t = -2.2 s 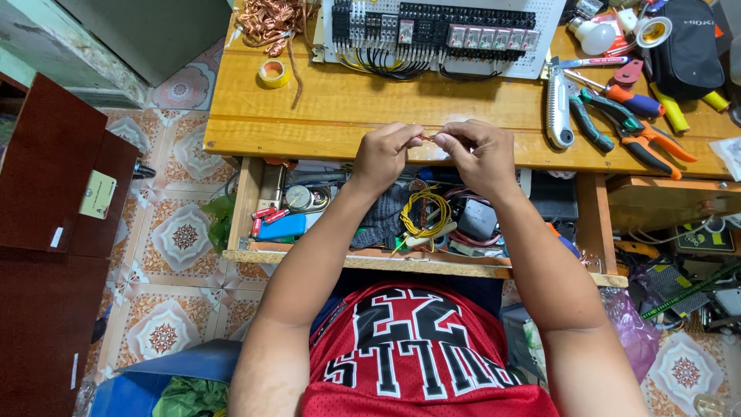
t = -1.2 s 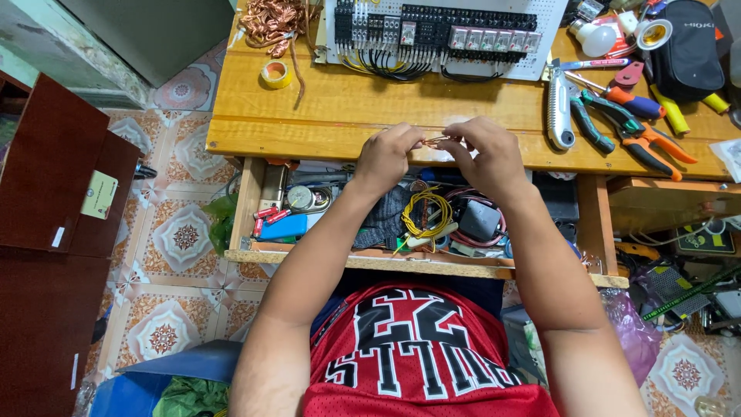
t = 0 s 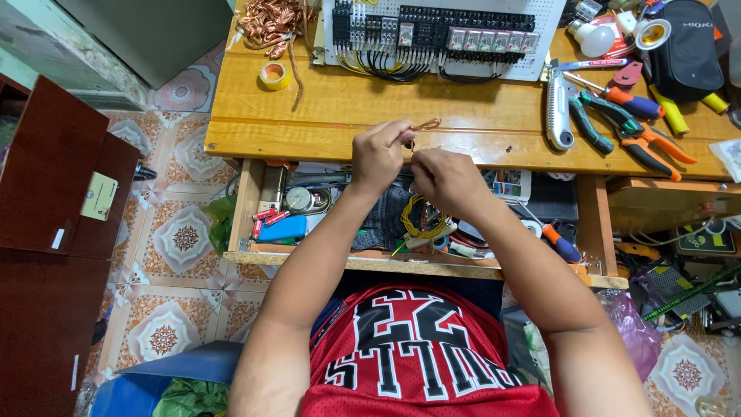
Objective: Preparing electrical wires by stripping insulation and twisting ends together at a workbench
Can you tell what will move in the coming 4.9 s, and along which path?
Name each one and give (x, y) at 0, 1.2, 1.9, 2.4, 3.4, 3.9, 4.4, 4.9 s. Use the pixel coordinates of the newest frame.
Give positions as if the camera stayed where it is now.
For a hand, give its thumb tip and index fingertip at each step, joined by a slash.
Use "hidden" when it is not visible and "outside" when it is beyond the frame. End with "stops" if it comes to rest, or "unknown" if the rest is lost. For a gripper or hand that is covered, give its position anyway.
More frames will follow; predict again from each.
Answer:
small twisted copper wire bundle: (417, 130) (425, 144) (415, 130) (435, 149) (427, 143) (429, 139) (427, 143) (430, 138)
left hand: (416, 131)/(416, 130) (414, 143)/(421, 140) (408, 129)/(410, 127) (429, 147)/(436, 146) (423, 141)/(430, 142) (420, 141)/(425, 136) (420, 135)/(423, 149) (425, 142)/(419, 143)
right hand: (417, 166)/(414, 168) (429, 156)/(433, 160) (416, 159)/(423, 168) (449, 127)/(446, 136) (434, 138)/(436, 152) (427, 149)/(424, 128) (431, 141)/(430, 134) (433, 136)/(433, 134)

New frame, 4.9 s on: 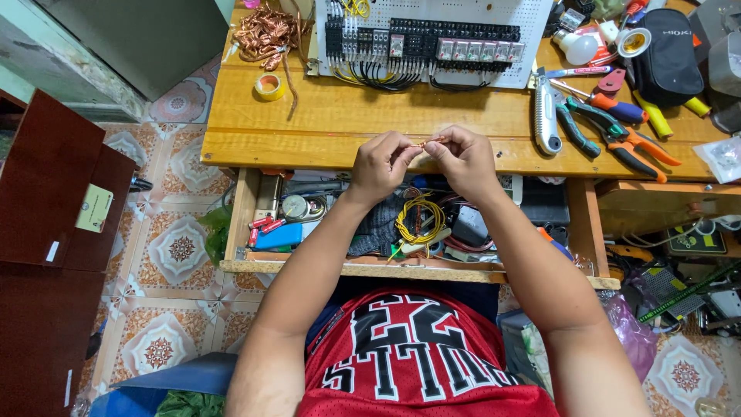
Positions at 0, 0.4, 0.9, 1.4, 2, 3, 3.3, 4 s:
left hand: (419, 148)/(414, 149) (424, 149)/(412, 155) (422, 147)/(415, 153) (421, 148)/(423, 166) (422, 151)/(418, 154) (422, 148)/(413, 160) (425, 149)/(415, 158) (427, 151)/(426, 156)

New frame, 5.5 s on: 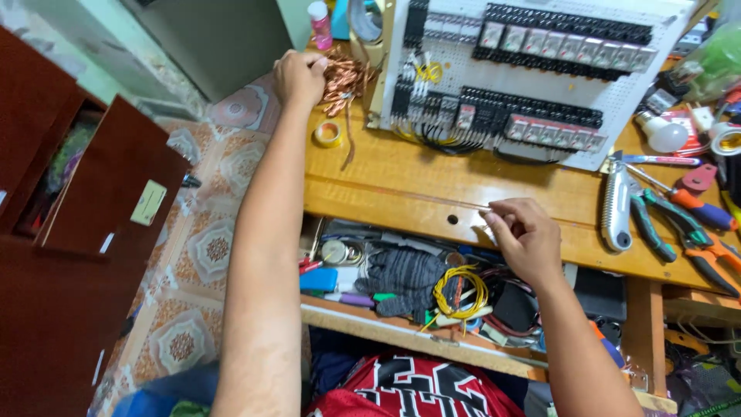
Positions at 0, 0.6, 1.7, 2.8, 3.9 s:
coil of yellow wire: (460, 293) (460, 293) (460, 293) (460, 293) (508, 298)
left hand: (322, 61)/(325, 59) (308, 92)/(305, 71) (138, 365)/(139, 342) (294, 384)/(296, 378) (297, 381)/(297, 365)
right hand: (489, 215)/(490, 208) (492, 212)/(493, 199) (541, 370)/(569, 404) (525, 366)/(533, 350) (535, 326)/(535, 319)

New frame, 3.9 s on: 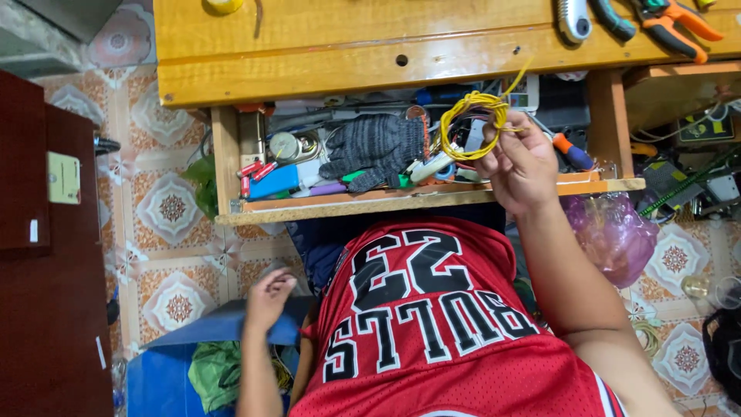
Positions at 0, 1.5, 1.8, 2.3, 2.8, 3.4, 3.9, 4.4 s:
coil of yellow wire: (472, 125) (426, 58) (423, 69) (420, 69) (405, 65) (428, 51) (422, 75) (427, 80)
left hand: (294, 285)/(289, 272) (418, 36)/(421, 17) (414, 34)/(419, 23) (412, 31)/(411, 10) (413, 31)/(414, 20) (419, 34)/(417, 25) (414, 32)/(414, 24) (426, 50)/(428, 34)
right hand: (503, 130)/(502, 123) (473, 43)/(464, 42) (483, 35)/(476, 48) (472, 44)/(477, 12) (467, 57)/(470, 21) (427, 71)/(432, 59) (443, 50)/(434, 36) (468, 46)/(464, 42)

